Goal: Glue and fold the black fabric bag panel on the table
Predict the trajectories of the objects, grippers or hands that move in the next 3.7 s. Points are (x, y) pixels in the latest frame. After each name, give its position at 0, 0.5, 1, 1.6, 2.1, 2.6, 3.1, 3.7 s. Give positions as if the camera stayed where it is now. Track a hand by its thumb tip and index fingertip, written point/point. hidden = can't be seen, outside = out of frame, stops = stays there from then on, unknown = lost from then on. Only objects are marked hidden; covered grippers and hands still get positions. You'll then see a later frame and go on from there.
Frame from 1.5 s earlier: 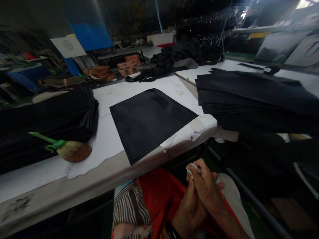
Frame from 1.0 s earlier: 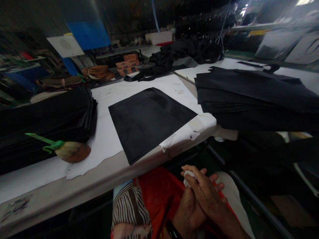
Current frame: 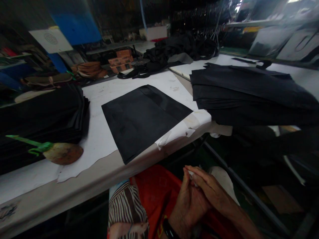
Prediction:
small white wiping cloth: (191, 174) (194, 177) (195, 176) (196, 176) (197, 173) (199, 180) stops
left hand: (187, 168)/(202, 171) (198, 176)/(204, 175) (198, 177)/(200, 177) (198, 180)/(200, 182) (198, 180)/(197, 179) (198, 181)/(204, 178) (197, 182)/(201, 177) (198, 185)/(200, 178)
right hand: (194, 174)/(186, 166) (192, 179)/(185, 167) (190, 174)/(190, 178) (192, 174)/(189, 175) (192, 171)/(188, 172) (195, 184)/(190, 181) (193, 183)/(190, 182) (193, 184)/(190, 184)

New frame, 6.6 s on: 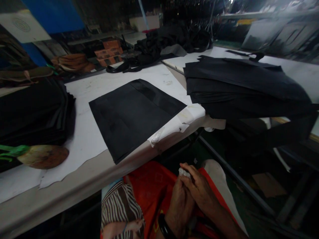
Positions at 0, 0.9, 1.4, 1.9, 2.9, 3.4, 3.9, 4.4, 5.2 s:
small white wiping cloth: (184, 173) (191, 172) (191, 171) (191, 173) (194, 173) (193, 174) (193, 175) (183, 176) (188, 172)
left hand: (187, 171)/(189, 170) (189, 172)/(195, 171) (189, 170)/(195, 173) (190, 171)/(192, 172) (191, 174)/(193, 178) (190, 174)/(193, 178) (191, 175)/(194, 177) (191, 174)/(196, 169) (189, 172)/(199, 172)
right hand: (184, 175)/(180, 167) (187, 173)/(184, 173) (189, 171)/(183, 167) (186, 170)/(181, 170) (188, 174)/(184, 171) (188, 175)/(184, 172) (189, 177)/(184, 173) (186, 176)/(178, 172) (188, 171)/(182, 165)

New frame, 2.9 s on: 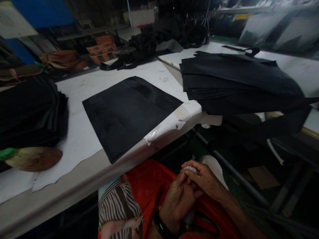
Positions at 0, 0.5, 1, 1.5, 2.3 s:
small white wiping cloth: (190, 169) (190, 170) (190, 172) (180, 173) (185, 169)
left hand: (188, 171)/(190, 175) (187, 171)/(190, 175) (187, 172)/(191, 174) (188, 171)/(193, 166) (186, 169)/(195, 169)
right hand: (185, 171)/(181, 168) (185, 172)/(181, 169) (185, 174)/(181, 170) (183, 173)/(175, 169) (185, 168)/(178, 162)

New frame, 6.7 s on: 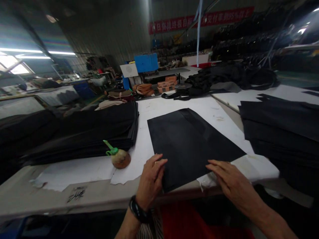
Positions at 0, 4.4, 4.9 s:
folded black fabric panel: (188, 146) (95, 125) (95, 125)
black fabric panel with strap: (287, 121) (287, 121) outside
right hand: (219, 174)/(207, 167) (173, 139)/(176, 138) (301, 130)/(312, 128)

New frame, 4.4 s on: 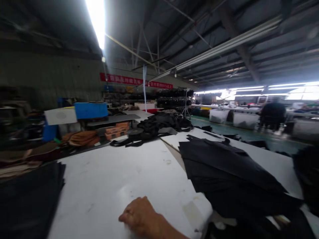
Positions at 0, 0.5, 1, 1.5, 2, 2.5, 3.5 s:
black fabric panel with strap: (229, 161) (231, 162) (226, 164) (129, 238) (141, 223) (136, 216) (139, 210)
glue bottle with green spout: hidden hidden hidden outside outside outside (190, 208)
right hand: (123, 219)/(128, 214) (212, 165)/(215, 162) (191, 178)/(191, 181) (167, 213)/(161, 224) (169, 209)/(165, 201) (172, 218)/(166, 211) (195, 210)/(186, 201)

